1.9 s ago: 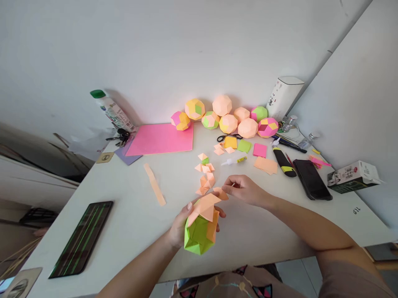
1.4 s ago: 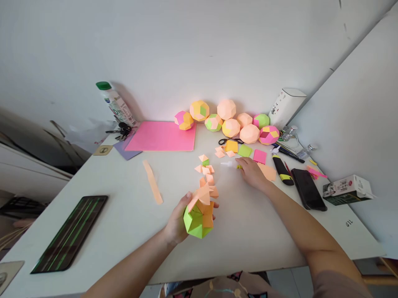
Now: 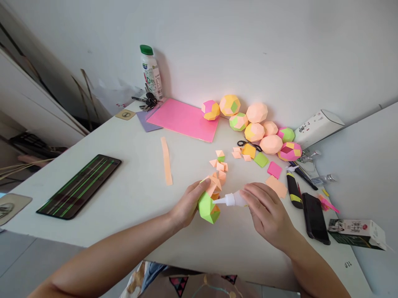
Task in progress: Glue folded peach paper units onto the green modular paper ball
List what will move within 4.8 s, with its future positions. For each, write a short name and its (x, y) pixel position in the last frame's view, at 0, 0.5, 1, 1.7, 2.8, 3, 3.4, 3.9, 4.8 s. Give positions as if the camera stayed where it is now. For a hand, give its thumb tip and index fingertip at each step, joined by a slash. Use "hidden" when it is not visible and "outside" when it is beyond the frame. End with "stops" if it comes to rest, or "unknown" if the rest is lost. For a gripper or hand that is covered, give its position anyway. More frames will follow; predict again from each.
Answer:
small glue bottle with yellow label: (235, 199) (234, 203) (237, 205) hidden (270, 167) (278, 166) (294, 177) (272, 179) (261, 190)
left hand: (210, 178)/(214, 190) (211, 179)/(217, 191) (211, 179)/(217, 193) (210, 180)/(219, 191) (211, 181)/(220, 193) (210, 181)/(220, 193) (211, 184)/(221, 196) (213, 186)/(222, 198) (214, 187)/(223, 199)

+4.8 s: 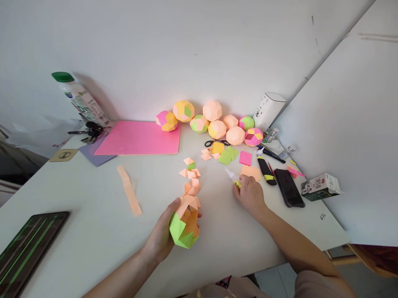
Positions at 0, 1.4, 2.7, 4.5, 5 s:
green and peach unfinished modular paper ball: (185, 224) (174, 225) (178, 222) stops
folded peach paper unit: hidden (191, 193) (188, 215) (182, 215) (181, 215)
left hand: (182, 198)/(197, 205) (163, 196)/(191, 194) (172, 194)/(186, 193) (168, 193)/(185, 202) unknown
right hand: (237, 185)/(239, 181) (193, 187)/(197, 195) (200, 214)/(194, 218) (182, 215)/(189, 213) (182, 214)/(189, 214)

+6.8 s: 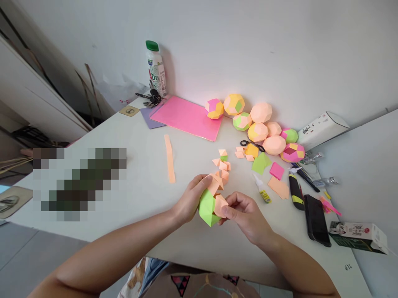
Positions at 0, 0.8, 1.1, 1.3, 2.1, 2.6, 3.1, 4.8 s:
right hand: (222, 207)/(225, 209) (225, 204)/(227, 208) (222, 205)/(226, 210) (222, 205)/(225, 211) (221, 203)/(225, 213) (220, 202)/(222, 212) (219, 202)/(223, 212) (230, 201)/(227, 209)

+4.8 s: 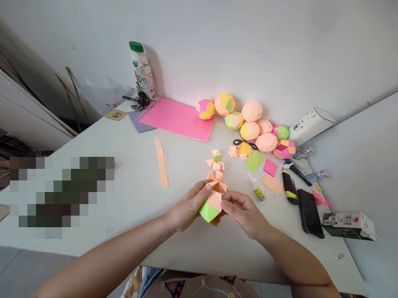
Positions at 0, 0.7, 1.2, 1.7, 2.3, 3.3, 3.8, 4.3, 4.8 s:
green and peach unfinished modular paper ball: (212, 204) (215, 202) (215, 203) (215, 201) (215, 197) (217, 203) (219, 208) (223, 222) (225, 243)
folded peach paper unit: (215, 200) (219, 196) (219, 197) (219, 195) (221, 200) (218, 203) (211, 212) (218, 229) (222, 248)
left hand: (213, 182)/(221, 184) (220, 207)/(219, 179) (221, 207)/(218, 180) (219, 205)/(215, 178) (218, 210)/(215, 175) (218, 215)/(218, 175) (208, 220)/(219, 176) (214, 243)/(229, 190) (211, 265)/(236, 208)
right hand: (222, 202)/(220, 209) (228, 198)/(228, 206) (226, 201)/(227, 208) (227, 200)/(225, 205) (228, 206)/(219, 202) (252, 188)/(242, 194) (243, 179)/(238, 174) (222, 185)/(219, 174) (223, 181)/(219, 177)

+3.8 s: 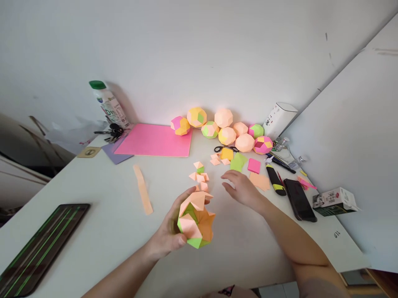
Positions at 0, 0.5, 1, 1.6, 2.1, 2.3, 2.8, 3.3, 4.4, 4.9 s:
green and peach unfinished modular paper ball: (196, 220) (202, 234) (208, 254) (200, 233) (199, 232) (203, 236) (201, 228) (198, 227) (208, 235) (208, 236)
small glue bottle with yellow label: (242, 192) (242, 192) (242, 192) (242, 192) (242, 192) (242, 192) (242, 192) hidden (228, 191) (224, 192)
folded peach paper unit: (188, 227) (197, 243) (204, 261) (200, 239) (199, 239) (202, 244) (201, 235) (199, 233) (210, 248) (210, 249)
folded peach paper unit: (203, 187) (203, 188) (200, 187) (200, 193) (196, 195) (198, 194) (192, 193) (192, 193) (203, 202) (204, 202)
left hand: (182, 237)/(195, 188) (191, 260)/(208, 199) (191, 283)/(218, 215) (195, 254)/(207, 196) (190, 256)/(206, 196) (195, 263)/(208, 199) (196, 251)/(204, 193) (194, 250)/(205, 193) (209, 276)/(215, 205) (209, 277)/(216, 206)
right hand: (224, 183)/(219, 180) (208, 193)/(204, 183) (208, 190)/(204, 187) (217, 189)/(209, 189) (218, 190)/(208, 189) (221, 189)/(210, 188) (215, 194)/(207, 191) (226, 189)/(216, 188) (240, 189)/(224, 186) (235, 188)/(220, 187)

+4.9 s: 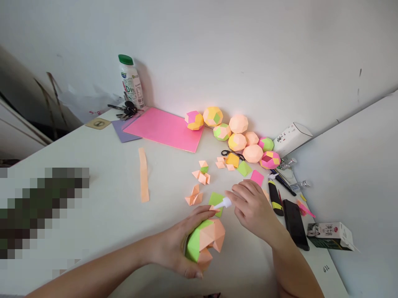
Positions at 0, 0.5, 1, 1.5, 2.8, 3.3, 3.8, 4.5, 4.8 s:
green and peach unfinished modular paper ball: (205, 243) (204, 243) (204, 242) (203, 235) (198, 229) (197, 227) (193, 209) (192, 201) (191, 201)
small glue bottle with yellow label: (229, 201) (228, 201) (230, 197) (236, 197) (271, 185) (265, 188) (229, 220) (217, 219) (220, 218)
folded peach paper unit: (205, 258) (204, 257) (204, 255) (204, 249) (195, 226) (195, 224) (198, 210) stops
folded peach paper unit: (214, 209) (213, 207) (212, 206) (211, 202) (209, 196) (206, 193) (188, 182) (180, 181) (179, 181)
right hand: (240, 199)/(225, 195) (240, 200)/(225, 195) (242, 196)/(228, 190) (246, 199)/(233, 188) (265, 183)/(261, 173) (263, 187)/(253, 171) (228, 224)/(219, 208) (216, 224)/(210, 211) (218, 222)/(212, 211)

